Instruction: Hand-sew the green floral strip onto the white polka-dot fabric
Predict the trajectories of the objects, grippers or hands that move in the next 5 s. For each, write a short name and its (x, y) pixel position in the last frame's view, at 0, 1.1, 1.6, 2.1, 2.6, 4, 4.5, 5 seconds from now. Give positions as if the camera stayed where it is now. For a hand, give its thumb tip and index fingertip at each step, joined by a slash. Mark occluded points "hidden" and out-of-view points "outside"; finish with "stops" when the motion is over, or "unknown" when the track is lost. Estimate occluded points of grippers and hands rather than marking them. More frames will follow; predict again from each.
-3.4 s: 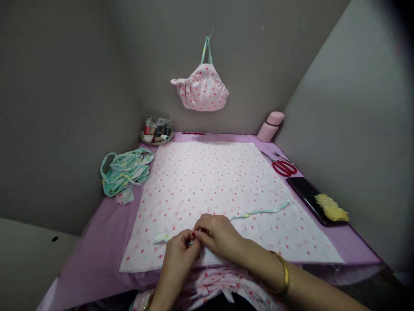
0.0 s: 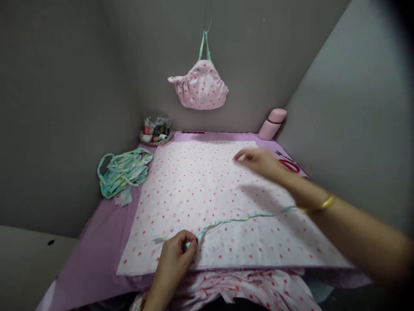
green floral fabric strip: (224, 222) (224, 220) (223, 222) (223, 220) hidden (240, 232) stops
sewing needle with thread: (234, 160) (218, 163) (223, 156) (220, 171) stops
right hand: (221, 183)/(219, 182) (220, 162)/(220, 165) (225, 156)/(226, 157) (230, 173)/(227, 167) (288, 211)/(286, 208) (209, 236)/(207, 244) stops

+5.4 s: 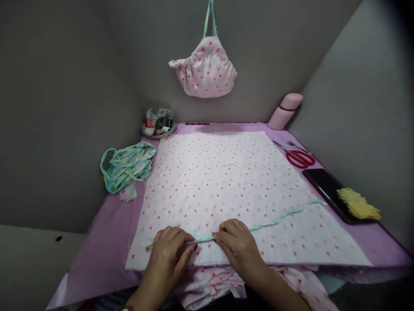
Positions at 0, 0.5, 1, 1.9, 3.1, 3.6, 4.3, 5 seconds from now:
left hand: (192, 244)/(192, 243) (192, 241)/(193, 246) (192, 246)/(191, 241) (188, 239)/(193, 240) (190, 242)/(199, 240) (191, 241)/(198, 246) (197, 245)/(198, 251) (197, 244)/(196, 250)

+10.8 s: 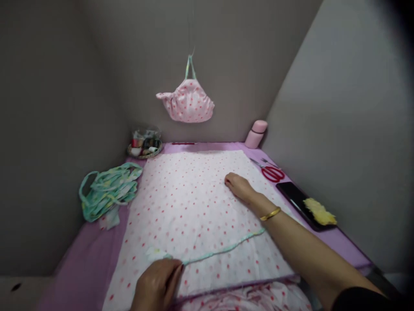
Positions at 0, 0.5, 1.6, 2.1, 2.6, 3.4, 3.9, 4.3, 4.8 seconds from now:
sewing needle with thread: hidden (195, 254) (189, 266) (189, 266) (189, 267) (189, 268) stops
right hand: (224, 183)/(225, 185) (199, 261)/(196, 268) (200, 275)/(190, 274) (200, 275)/(190, 273) (201, 276)/(191, 275) (202, 274)/(187, 271) (202, 277)/(188, 276) stops

